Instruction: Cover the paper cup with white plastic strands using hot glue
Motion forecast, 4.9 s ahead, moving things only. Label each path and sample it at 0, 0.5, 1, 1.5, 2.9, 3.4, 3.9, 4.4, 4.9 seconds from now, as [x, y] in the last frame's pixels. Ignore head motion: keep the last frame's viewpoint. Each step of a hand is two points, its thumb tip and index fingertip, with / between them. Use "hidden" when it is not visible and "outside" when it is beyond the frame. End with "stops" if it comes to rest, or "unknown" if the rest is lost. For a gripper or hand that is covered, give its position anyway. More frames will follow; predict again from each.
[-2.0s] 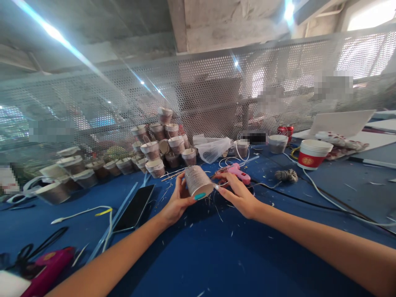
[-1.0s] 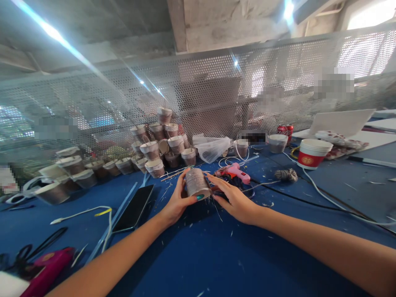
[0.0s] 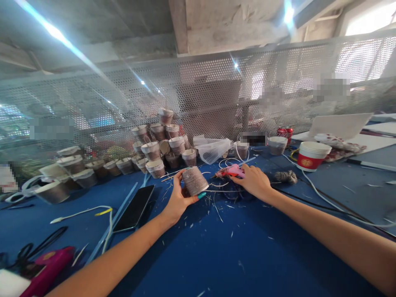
pink hot glue gun: [233, 172] [228, 166] [226, 166] stops
left hand: [201, 196]/[187, 172] [201, 192]/[183, 174] stops
right hand: [232, 176]/[241, 174] [230, 176]/[233, 169] [230, 177]/[231, 169] [231, 178]/[229, 169] [233, 175]/[231, 167] [234, 173]/[232, 166] [234, 174]/[231, 166] stops

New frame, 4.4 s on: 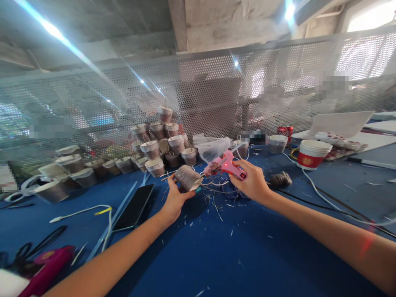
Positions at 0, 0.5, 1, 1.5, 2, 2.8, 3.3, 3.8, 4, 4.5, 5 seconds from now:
strand-wrapped paper cup: [187, 177] [187, 177] [187, 177] [186, 177] [193, 178] [205, 185] [204, 185] [204, 184] [204, 184] [203, 184] [200, 181]
pink hot glue gun: [225, 163] [224, 164] [226, 163] [226, 163] [230, 172] [234, 172] stops
left hand: [198, 191]/[179, 173] [198, 191]/[179, 172] [196, 193]/[179, 173] [195, 193]/[178, 173] [199, 191]/[184, 172] [208, 200]/[198, 176] [205, 197]/[196, 178] [206, 198]/[197, 178] [206, 199]/[197, 177] [205, 199]/[195, 177] [204, 199]/[190, 170]
right hand: [232, 174]/[230, 167] [231, 175]/[229, 167] [233, 173]/[230, 165] [234, 173]/[231, 165] [231, 170]/[235, 163] [220, 178]/[226, 189] [219, 179]/[226, 192] [217, 182]/[226, 194] [217, 183]/[226, 194] [219, 184]/[228, 194] [220, 201]/[211, 174]

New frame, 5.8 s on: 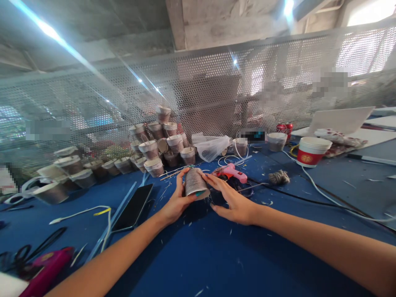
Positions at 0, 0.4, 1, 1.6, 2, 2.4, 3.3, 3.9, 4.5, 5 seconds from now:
strand-wrapped paper cup: [197, 184] [198, 184] [195, 183] [190, 179] [187, 177] stops
pink hot glue gun: [231, 172] [231, 172] [229, 172] [228, 159] [222, 165] [221, 165] [220, 165] [220, 163] [223, 162] [224, 161]
left hand: [199, 195]/[188, 168] [198, 197]/[190, 170] [201, 199]/[186, 171] [196, 194]/[179, 171] [195, 191]/[176, 171] stops
right hand: [214, 207]/[205, 175] [215, 205]/[205, 174] [224, 178]/[236, 168] [229, 169]/[236, 167] [222, 176]/[230, 169] [226, 175]/[227, 169] [228, 174]/[227, 169] [229, 173]/[228, 167] [231, 172]/[229, 165] [232, 171]/[231, 164]

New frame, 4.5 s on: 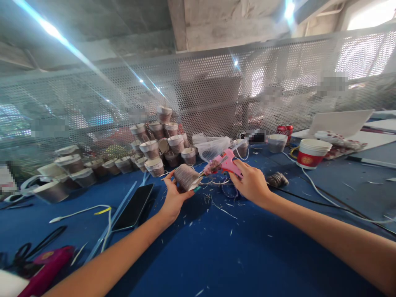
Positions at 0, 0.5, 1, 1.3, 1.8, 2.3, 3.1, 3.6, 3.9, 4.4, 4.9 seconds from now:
strand-wrapped paper cup: [186, 177] [187, 177] [188, 177] [187, 177] [186, 177] [190, 178] [199, 183] stops
pink hot glue gun: [225, 163] [225, 162] [223, 164] [222, 164] [225, 161] [230, 167] [234, 171] stops
left hand: [197, 191]/[176, 172] [196, 191]/[176, 172] [197, 190]/[177, 173] [197, 190]/[177, 172] [195, 191]/[175, 173] [198, 190]/[179, 171] [204, 198]/[191, 173] stops
right hand: [233, 172]/[230, 166] [233, 171]/[232, 164] [231, 174]/[228, 166] [232, 173]/[228, 166] [234, 170]/[232, 163] [229, 172]/[237, 169] [217, 176]/[221, 190] [216, 178]/[221, 190] [215, 178]/[222, 191] [214, 182]/[223, 196] [214, 183]/[223, 197]

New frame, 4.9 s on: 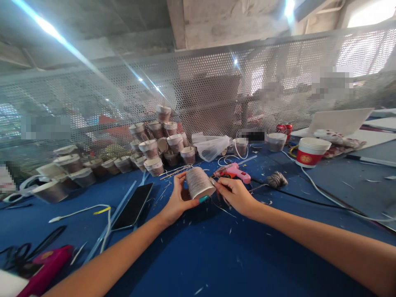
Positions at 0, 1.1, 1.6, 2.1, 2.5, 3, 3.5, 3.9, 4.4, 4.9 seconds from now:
strand-wrapped paper cup: [200, 183] [198, 181] [196, 183] [194, 183] [193, 180] [191, 180] [186, 177] stops
pink hot glue gun: [234, 171] [234, 171] [234, 171] [234, 171] [234, 171] [229, 169] [227, 158] [220, 163] stops
left hand: [201, 199]/[189, 174] [202, 196]/[195, 169] [199, 197]/[192, 172] [197, 194]/[188, 175] [197, 195]/[185, 168] [196, 195]/[183, 172] [192, 190]/[177, 172] stops
right hand: [213, 182]/[222, 196] [215, 202]/[209, 170] [214, 205]/[206, 172] [214, 210]/[201, 178] [218, 184]/[215, 165] [231, 176]/[239, 171] [228, 168]/[234, 158] [226, 173]/[226, 165] [227, 174]/[223, 167] [228, 173]/[224, 168]

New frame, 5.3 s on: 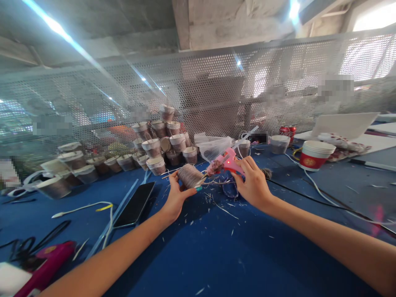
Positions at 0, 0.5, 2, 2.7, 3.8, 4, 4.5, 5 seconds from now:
strand-wrapped paper cup: [191, 177] [191, 176] [201, 182] [205, 184] [204, 183] [203, 182] [203, 181] [205, 180]
pink hot glue gun: [227, 162] [230, 160] [236, 172] stops
left hand: [199, 188]/[181, 172] [198, 188]/[182, 171] [204, 193]/[193, 172] [206, 197]/[196, 177] [201, 194]/[195, 176] [201, 192]/[194, 174] [203, 193]/[194, 169] [205, 195]/[194, 164]
right hand: [236, 171]/[232, 166] [239, 170]/[233, 164] [217, 182]/[225, 196] [217, 182]/[225, 196] [223, 180]/[226, 188] [227, 183]/[225, 180] [219, 198]/[213, 176] [220, 199]/[213, 174]

